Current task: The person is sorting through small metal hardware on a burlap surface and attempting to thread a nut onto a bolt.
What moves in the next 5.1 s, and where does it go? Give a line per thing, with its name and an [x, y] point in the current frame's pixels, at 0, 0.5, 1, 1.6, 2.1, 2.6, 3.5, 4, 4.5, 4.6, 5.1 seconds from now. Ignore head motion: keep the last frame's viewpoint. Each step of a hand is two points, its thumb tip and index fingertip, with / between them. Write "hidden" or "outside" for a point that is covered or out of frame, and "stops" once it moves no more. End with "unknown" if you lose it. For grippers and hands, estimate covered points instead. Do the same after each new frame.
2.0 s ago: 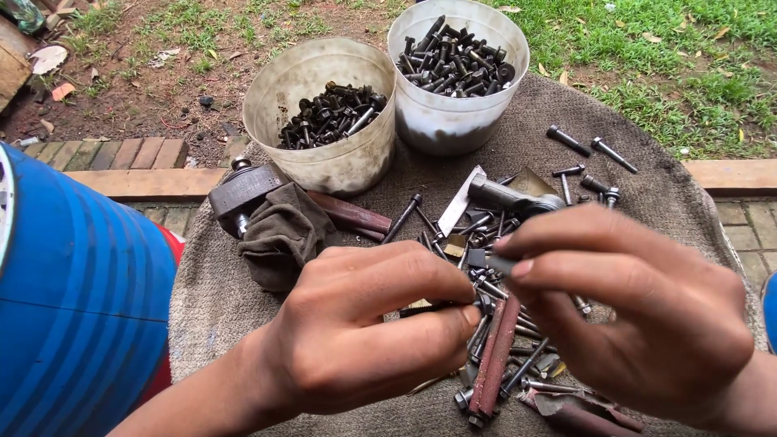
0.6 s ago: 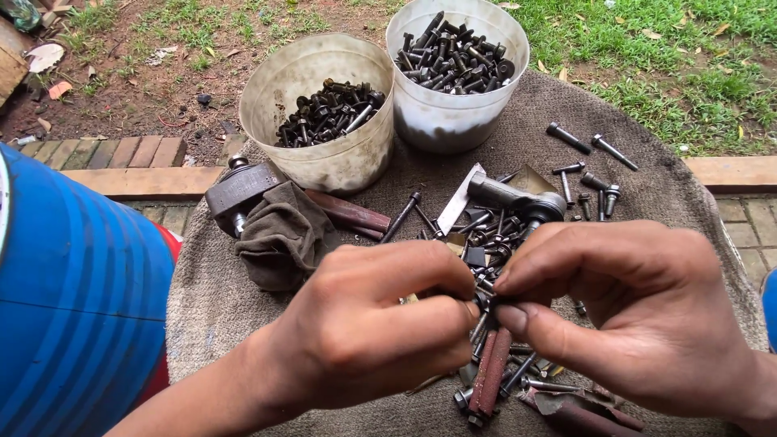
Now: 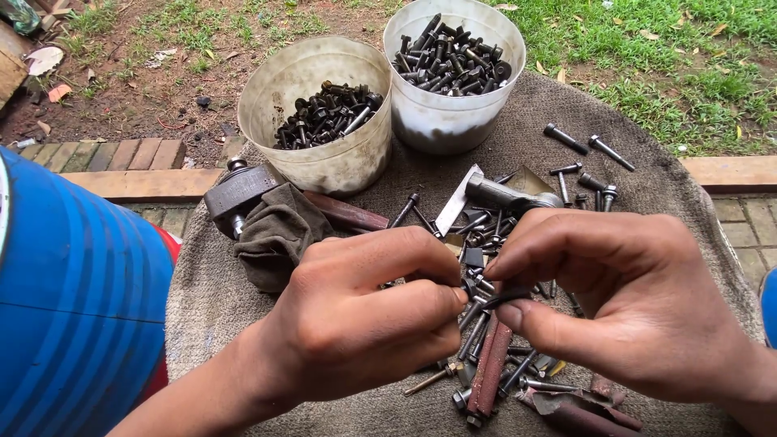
dark hex-head bolt: [466, 293] [471, 294] [474, 292] [473, 306] [472, 305] [476, 301] [477, 312] [476, 309] stops
small gray sandpaper piece: [506, 296] [500, 293] [494, 298] [493, 309] [492, 311] [499, 311] [495, 319] [494, 318] [487, 337] [491, 331] [494, 329]
left hand: [466, 297]/[449, 304] [469, 301]/[448, 310] [471, 313]/[443, 323] [479, 328]/[449, 338] [479, 337]/[451, 335] [476, 328]/[460, 318] [479, 330]/[435, 349] [480, 332]/[457, 340] [471, 331]/[456, 316] [469, 330]/[459, 318] [476, 329]/[465, 327]
right hand: [498, 310]/[492, 283] [500, 308]/[488, 297] [489, 310]/[493, 296] [491, 308]/[504, 301] [491, 310]/[504, 304] [506, 311]/[509, 303] [498, 303]/[511, 311] [497, 305]/[511, 310] [494, 318]/[498, 330] [500, 316]/[503, 323] [494, 316]/[507, 317]

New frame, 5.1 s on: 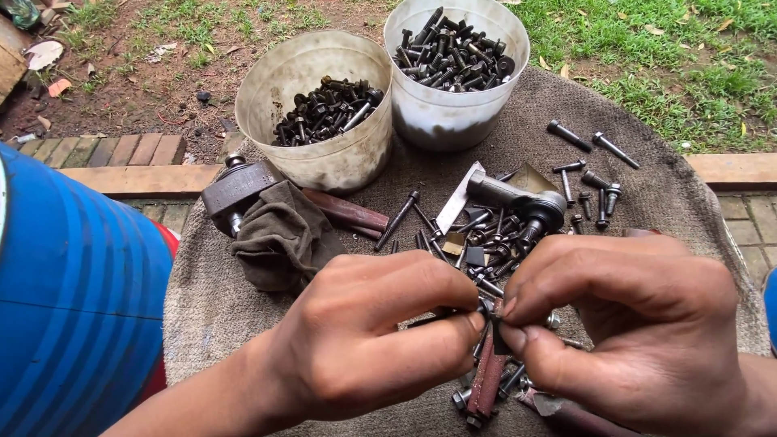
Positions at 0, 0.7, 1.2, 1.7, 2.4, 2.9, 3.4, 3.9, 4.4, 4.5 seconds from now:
dark hex-head bolt: [478, 310] [476, 305] [486, 313] [489, 315] [489, 318] [486, 326] [491, 325] [486, 315] stops
left hand: [480, 335]/[469, 332] [473, 331]/[467, 318] [482, 335]/[457, 336] [493, 361]/[428, 375] [494, 362]/[419, 376] [479, 363]/[453, 357] [495, 365]/[442, 364] [483, 354]/[439, 360] [485, 356]/[424, 368] [488, 359]/[422, 374]
right hand: [498, 319]/[511, 321] [496, 324]/[506, 333] [504, 320]/[518, 326] [504, 319]/[516, 329] [503, 322]/[519, 332] [504, 318]/[522, 331] [500, 328]/[517, 323] [508, 324]/[528, 330] stops

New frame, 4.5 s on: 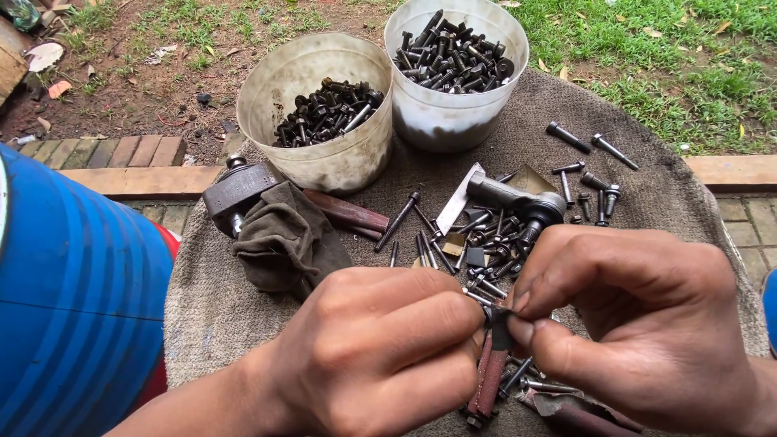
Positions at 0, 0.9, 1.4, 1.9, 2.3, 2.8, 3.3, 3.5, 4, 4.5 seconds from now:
dark hex-head bolt: [487, 316] [487, 319] [489, 324] [493, 328] [496, 328] [496, 329] [494, 329] [497, 334] [498, 327] [493, 320]
small gray sandpaper piece: [501, 328] [502, 329] [506, 325] [512, 304] [516, 329] [514, 325] [507, 316] [527, 311] [513, 341] [503, 340]
left hand: [486, 358]/[420, 373] [497, 364]/[416, 380] [501, 357]/[424, 378] [498, 368]/[440, 379] [505, 378]/[465, 366] [506, 381]/[462, 372] [510, 360]/[446, 382] [506, 375]/[447, 382] [512, 363]/[458, 380] [511, 365]/[444, 380]
right hand: [507, 318]/[525, 327] [509, 317]/[528, 326] [512, 317]/[533, 326] [518, 299]/[540, 305] [508, 319]/[502, 318] [503, 341]/[497, 331] [510, 319]/[511, 323] [538, 305]/[529, 293] [518, 326]/[533, 329] [513, 318]/[528, 325]

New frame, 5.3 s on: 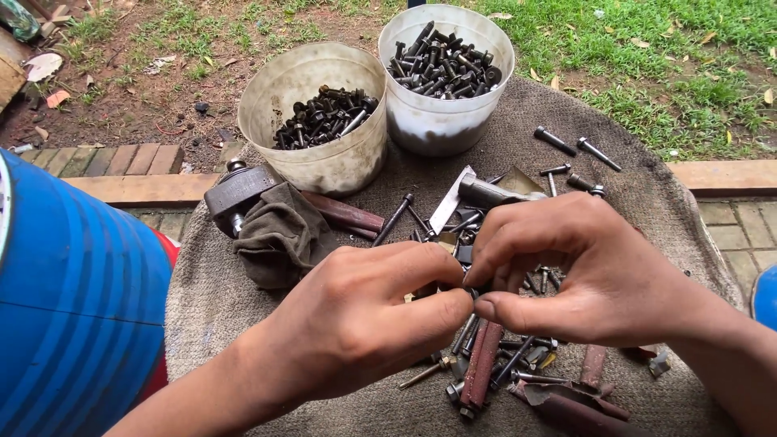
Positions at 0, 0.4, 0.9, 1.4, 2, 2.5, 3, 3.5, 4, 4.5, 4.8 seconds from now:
dark hex-head bolt: [469, 294] [466, 290] [463, 285] [453, 257] [474, 274] [473, 274] [469, 272] [472, 275] [468, 275] hidden hidden
small gray sandpaper piece: [478, 293] [492, 298] [494, 270] [472, 255] [486, 270] [484, 273] [480, 277] [483, 276] [508, 199] hidden hidden
left hand: [459, 300]/[448, 306] [474, 315]/[486, 305] [464, 290]/[485, 262] [460, 266]/[473, 225] [465, 287]/[485, 243] [465, 290]/[486, 244] [462, 286]/[484, 242] [465, 288]/[483, 241] [457, 283]/[488, 243] [450, 291]/[490, 262] [462, 300]/[500, 266]
right hand: [472, 308]/[468, 296] [485, 315]/[483, 309] [500, 282]/[501, 256] [493, 291]/[482, 276] [489, 315]/[496, 289] [490, 313]/[492, 295] [487, 309]/[483, 294] [488, 326]/[488, 305] [511, 222]/[520, 212] [494, 285]/[471, 238] [482, 291]/[482, 266]

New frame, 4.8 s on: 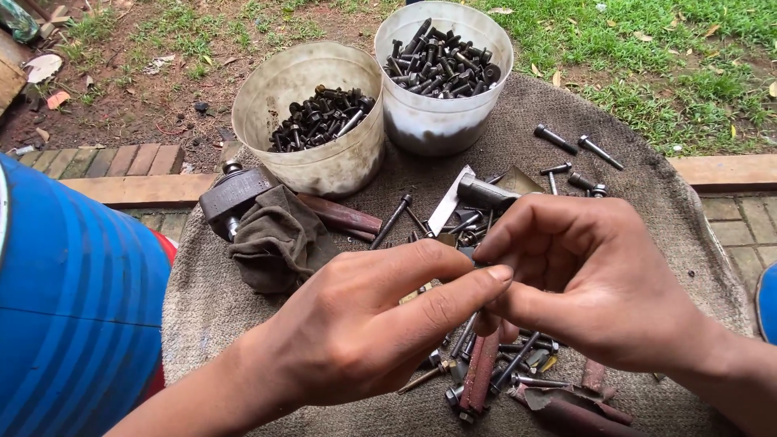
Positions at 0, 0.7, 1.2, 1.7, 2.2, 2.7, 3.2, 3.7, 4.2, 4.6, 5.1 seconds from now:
dark hex-head bolt: hidden hidden hidden hidden [431, 266] [436, 255] [475, 256] hidden hidden hidden hidden
small gray sandpaper piece: hidden hidden hidden hidden [451, 247] [467, 253] [487, 258] hidden hidden hidden hidden
left hand: [457, 308]/[496, 274] [452, 298]/[497, 263] [456, 302]/[500, 270] [452, 297]/[501, 268] [423, 284]/[414, 273] [435, 269]/[441, 253] [426, 262]/[466, 237] [434, 265]/[477, 249] [432, 259]/[475, 238] stops
right hand: [479, 296]/[480, 271] [476, 295]/[497, 279] [483, 288]/[503, 273] [487, 293]/[505, 276] [453, 257]/[439, 250] [473, 262]/[463, 254] [477, 279]/[481, 257] [472, 266]/[466, 243] [463, 258]/[459, 245] [456, 252]/[471, 257] [456, 247]/[473, 252]

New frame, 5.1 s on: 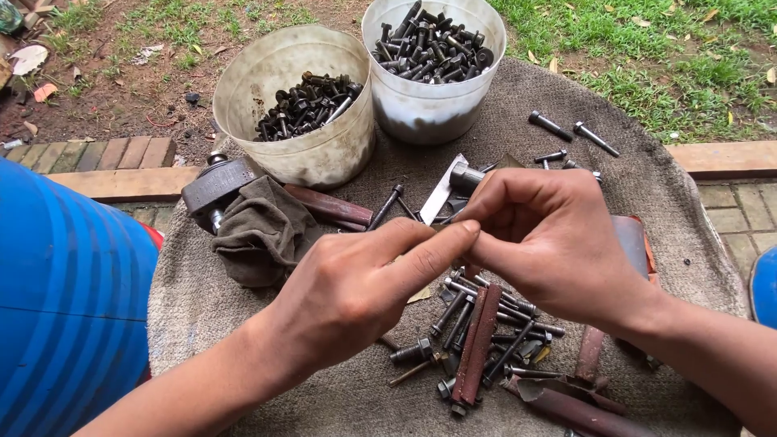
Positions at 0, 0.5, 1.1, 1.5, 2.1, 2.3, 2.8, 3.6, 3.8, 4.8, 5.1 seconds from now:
left hand: [420, 251]/[468, 226] [418, 252]/[468, 223] [417, 256]/[470, 228] [421, 256]/[470, 228] [407, 236]/[436, 199] [412, 250]/[452, 217] [400, 244]/[447, 208] [408, 245]/[444, 210] [405, 244]/[439, 215] [406, 284]/[458, 247] [423, 273]/[458, 232]
right hand: [445, 236]/[462, 241] [447, 241]/[464, 245] [450, 249]/[471, 255] [449, 251]/[474, 259] [451, 242]/[448, 234] [455, 274]/[448, 252] [442, 285]/[440, 260] [445, 269]/[451, 242] [459, 214]/[465, 201] [453, 266]/[454, 273] [445, 273]/[451, 286]

